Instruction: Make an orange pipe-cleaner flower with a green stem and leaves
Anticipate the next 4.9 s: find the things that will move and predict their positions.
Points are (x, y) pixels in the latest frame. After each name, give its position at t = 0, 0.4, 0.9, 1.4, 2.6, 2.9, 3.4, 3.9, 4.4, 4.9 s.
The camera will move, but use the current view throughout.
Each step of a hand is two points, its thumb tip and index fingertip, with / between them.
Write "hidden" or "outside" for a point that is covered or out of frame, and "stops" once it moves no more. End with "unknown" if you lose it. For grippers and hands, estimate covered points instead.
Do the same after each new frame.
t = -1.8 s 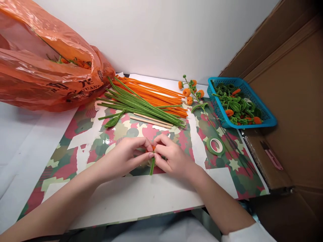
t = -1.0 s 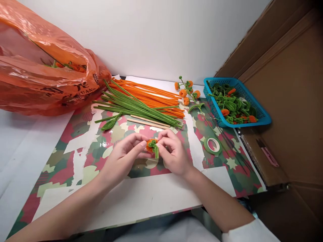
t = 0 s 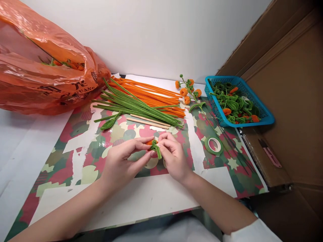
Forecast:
orange pipe-cleaner flower with green stem: (154, 145) (151, 143) (151, 153) (150, 145) (151, 148) (150, 147) (151, 146) (155, 153) (153, 154) (149, 145)
left hand: (150, 153)/(149, 151) (153, 146)/(152, 140) (151, 150)/(153, 150) (149, 145)/(148, 144) (151, 145)/(149, 147) (148, 146)/(148, 148) (153, 149)/(153, 143) (150, 152)/(156, 152) (149, 152)/(156, 154) (155, 152)/(155, 144)
right hand: (158, 145)/(161, 157) (160, 142)/(161, 155) (156, 150)/(164, 158) (157, 149)/(161, 156) (152, 153)/(153, 153) (155, 151)/(152, 156) (157, 148)/(156, 156) (158, 151)/(158, 161) (155, 153)/(155, 160) (160, 141)/(160, 144)

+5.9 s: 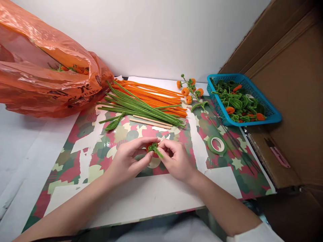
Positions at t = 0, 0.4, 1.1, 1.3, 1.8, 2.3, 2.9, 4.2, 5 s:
left hand: (153, 153)/(158, 142) (154, 147)/(150, 146) (153, 147)/(149, 148) (154, 146)/(149, 147) (153, 148)/(153, 145) (155, 154)/(152, 150) (148, 143)/(149, 147) (155, 150)/(152, 157) (151, 148)/(151, 150)
right hand: (157, 150)/(162, 158) (156, 149)/(158, 159) (157, 153)/(155, 152) (156, 154)/(154, 150) (155, 149)/(155, 153) (155, 149)/(155, 153) (157, 149)/(156, 150) (158, 152)/(163, 159) (157, 150)/(165, 160)

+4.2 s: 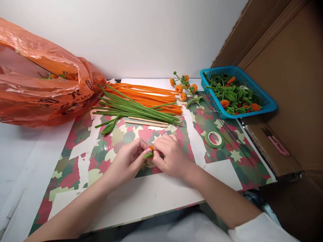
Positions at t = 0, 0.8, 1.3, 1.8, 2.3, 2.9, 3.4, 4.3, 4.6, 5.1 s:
orange pipe-cleaner flower with green stem: (150, 152) (151, 147) (149, 146) (150, 145) stops
roll of green floral tape: (215, 138) (215, 138) (215, 138) (215, 138) (215, 138) (215, 138) (215, 138) (179, 176) (177, 180) (173, 179)
left hand: (152, 149)/(149, 156) (147, 147)/(147, 150) (147, 142)/(147, 139) (149, 142)/(148, 145) (147, 148)/(152, 142) (137, 140)/(141, 135) (129, 133)/(130, 132) (169, 205)/(168, 202) (167, 202)/(165, 203) (162, 197)/(159, 202)
right hand: (155, 151)/(160, 157) (154, 149)/(162, 158) (155, 148)/(162, 156) (156, 142)/(162, 149) (156, 140)/(157, 144) (176, 123)/(175, 127) (200, 126)/(196, 124) (183, 205)/(182, 197) (178, 209)/(176, 205) (171, 206)/(171, 196)

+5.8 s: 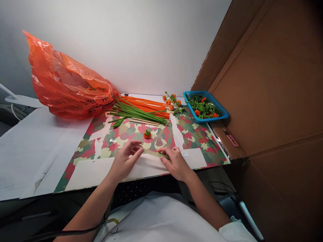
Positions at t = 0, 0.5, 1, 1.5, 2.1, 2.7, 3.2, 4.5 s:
roll of green floral tape: (165, 156) (165, 156) (165, 158) (168, 151) (173, 147) (178, 144) (181, 136) (181, 135)
strip of green floral tape: (150, 153) (157, 157) (161, 159) (163, 156) (158, 151) (153, 147) (157, 136) hidden
left hand: (143, 148)/(142, 145) (161, 162)/(159, 162) (163, 163)/(156, 165) (164, 163)/(157, 163) (169, 154)/(160, 158) (164, 146)/(154, 154) (152, 143)/(161, 137) (149, 132)/(150, 135)
right hand: (160, 158)/(157, 153) (165, 158)/(159, 154) (166, 160)/(161, 157) (169, 156)/(164, 153) (172, 152)/(170, 151) (183, 141)/(184, 138) (168, 139)/(166, 137) (152, 134)/(153, 135)

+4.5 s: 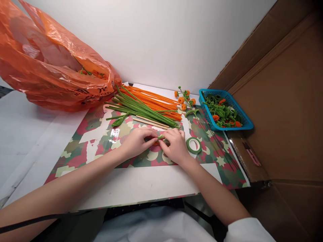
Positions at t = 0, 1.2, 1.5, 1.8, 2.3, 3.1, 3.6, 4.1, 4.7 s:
orange pipe-cleaner flower with green stem: (159, 138) (161, 141) (162, 144) (162, 143) (160, 144) stops
strip of green floral tape: hidden (162, 139) (164, 134) (164, 132) (163, 135) (161, 136) (161, 135) stops
left hand: (157, 138)/(158, 142) (157, 143)/(156, 145) (158, 146)/(156, 149) (158, 144)/(157, 146) (157, 144)/(155, 147) (155, 143)/(155, 148) (158, 146)/(158, 146) (156, 147)/(159, 149) (154, 148)/(157, 150)
right hand: (160, 140)/(161, 141) (162, 135)/(159, 143) (157, 137)/(160, 142) (160, 137)/(163, 142) (159, 143)/(162, 138) (160, 142)/(163, 137) (161, 142)/(164, 137) (162, 143)/(166, 137) (162, 144)/(166, 134)

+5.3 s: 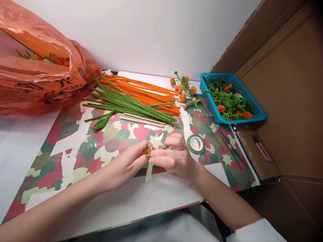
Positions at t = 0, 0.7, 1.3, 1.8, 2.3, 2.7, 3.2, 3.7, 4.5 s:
orange pipe-cleaner flower with green stem: (147, 153) (151, 147) (147, 151) (143, 162) (143, 164) (149, 151) (146, 154) (149, 160) (145, 173)
strip of green floral tape: (149, 171) (152, 149) (151, 150) (148, 158) (148, 161) (153, 148) (151, 153) (151, 155) (150, 165)
left hand: (148, 151)/(146, 162) (145, 148)/(148, 153) (145, 153)/(145, 156) (144, 161)/(145, 164) (143, 161)/(146, 166) (149, 153)/(151, 152) (151, 158)/(148, 163) (149, 158)/(146, 163) (149, 168)/(152, 172)
right hand: (158, 154)/(148, 166) (150, 148)/(154, 151) (152, 152)/(162, 159) (147, 163)/(163, 140) (147, 163)/(158, 146) (152, 150)/(163, 139) (148, 157)/(160, 142) (148, 157)/(158, 143) (153, 167)/(161, 145)

